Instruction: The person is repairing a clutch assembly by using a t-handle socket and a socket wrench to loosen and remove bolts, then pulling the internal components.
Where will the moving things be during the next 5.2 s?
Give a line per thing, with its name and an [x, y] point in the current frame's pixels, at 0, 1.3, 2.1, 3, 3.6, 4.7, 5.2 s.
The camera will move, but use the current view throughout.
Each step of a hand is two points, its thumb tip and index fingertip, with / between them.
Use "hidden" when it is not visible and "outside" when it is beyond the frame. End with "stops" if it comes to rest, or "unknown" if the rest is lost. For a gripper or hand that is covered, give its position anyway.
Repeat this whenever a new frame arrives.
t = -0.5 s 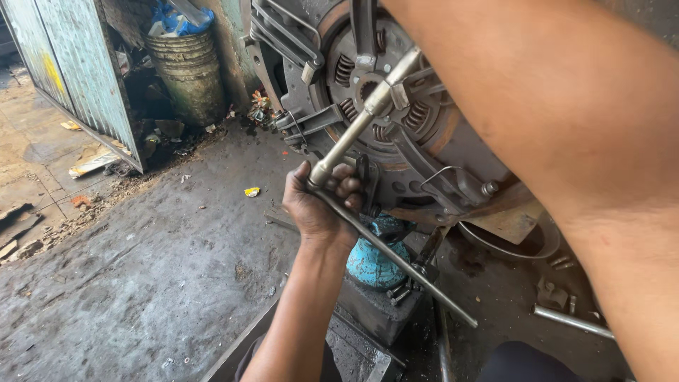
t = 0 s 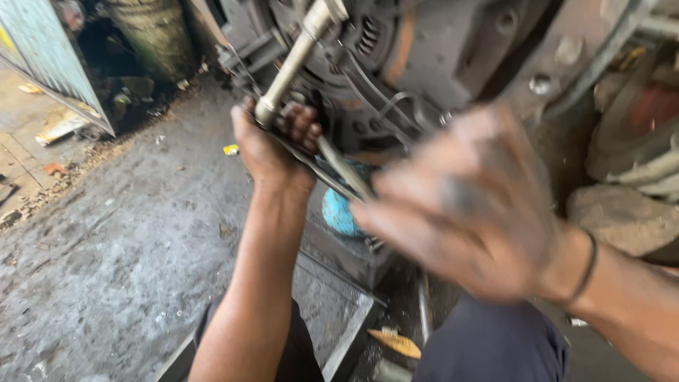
steel T-handle socket wrench: [282, 143] [319, 176] [310, 150] [316, 156] [312, 162] [343, 197] [561, 280]
small dark bolt: hidden hidden [452, 315] [414, 231] hidden hidden hidden
left hand: [238, 97]/[282, 107] [285, 108]/[307, 112] [279, 86]/[297, 106] [261, 90]/[289, 115] [259, 105]/[284, 125] [278, 106]/[298, 72] [319, 101]/[289, 64]
right hand: [393, 213]/[369, 200] [420, 348]/[425, 334] [446, 313]/[446, 306] [414, 235]/[419, 221] [444, 223]/[436, 189] [351, 227]/[360, 217] [555, 292]/[557, 293]

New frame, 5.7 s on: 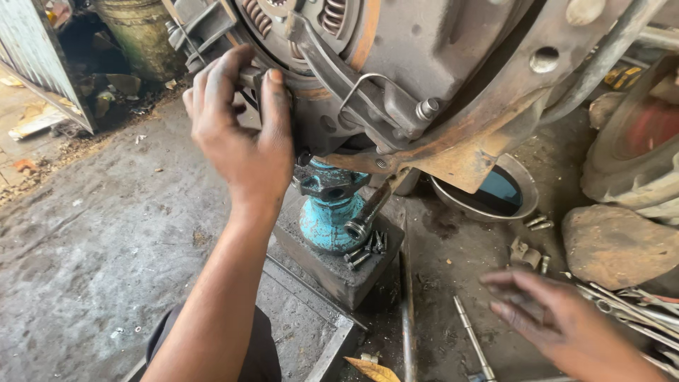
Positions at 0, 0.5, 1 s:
left hand: [272, 71]/[246, 47] [246, 26]/[250, 76] [242, 44]/[252, 88]

